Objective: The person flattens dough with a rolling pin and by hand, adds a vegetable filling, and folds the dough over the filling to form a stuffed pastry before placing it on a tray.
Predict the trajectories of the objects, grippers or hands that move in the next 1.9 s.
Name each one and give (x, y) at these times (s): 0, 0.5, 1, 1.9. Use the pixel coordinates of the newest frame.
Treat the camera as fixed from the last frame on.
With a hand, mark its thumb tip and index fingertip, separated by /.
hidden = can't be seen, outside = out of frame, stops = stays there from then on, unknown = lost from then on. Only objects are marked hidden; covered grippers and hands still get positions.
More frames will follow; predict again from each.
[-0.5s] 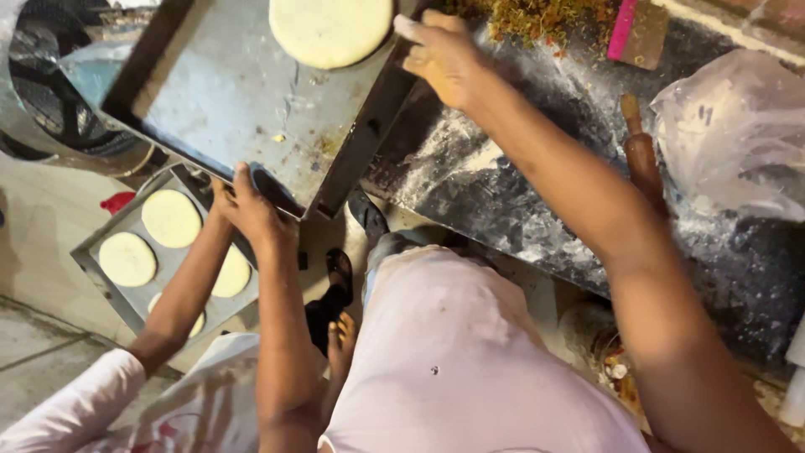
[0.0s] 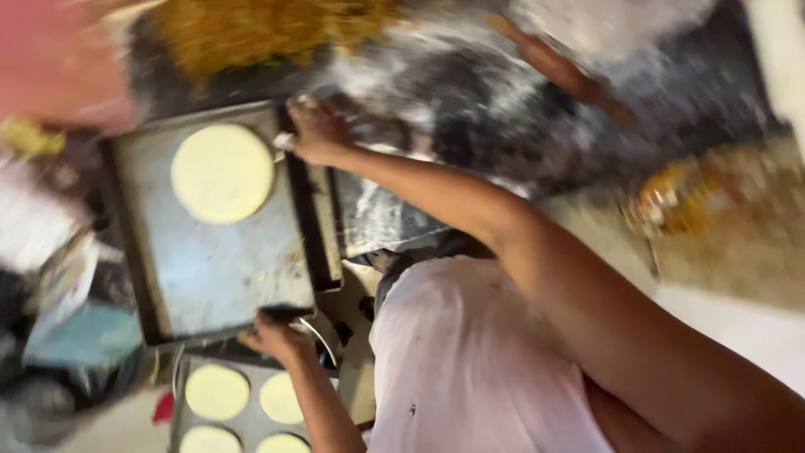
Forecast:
metal baking tray with one dough round: (208, 226) (193, 214) (215, 197) (215, 197)
brown wooden rolling pin: (560, 69) (560, 69) (563, 74) (504, 103)
left hand: (259, 310)/(245, 322) (217, 308)/(194, 317) (386, 170)/(378, 146) (493, 131)/(465, 117)
right hand: (286, 150)/(295, 127) (316, 161)/(319, 123) (574, 110)/(595, 81) (552, 44)/(555, 9)

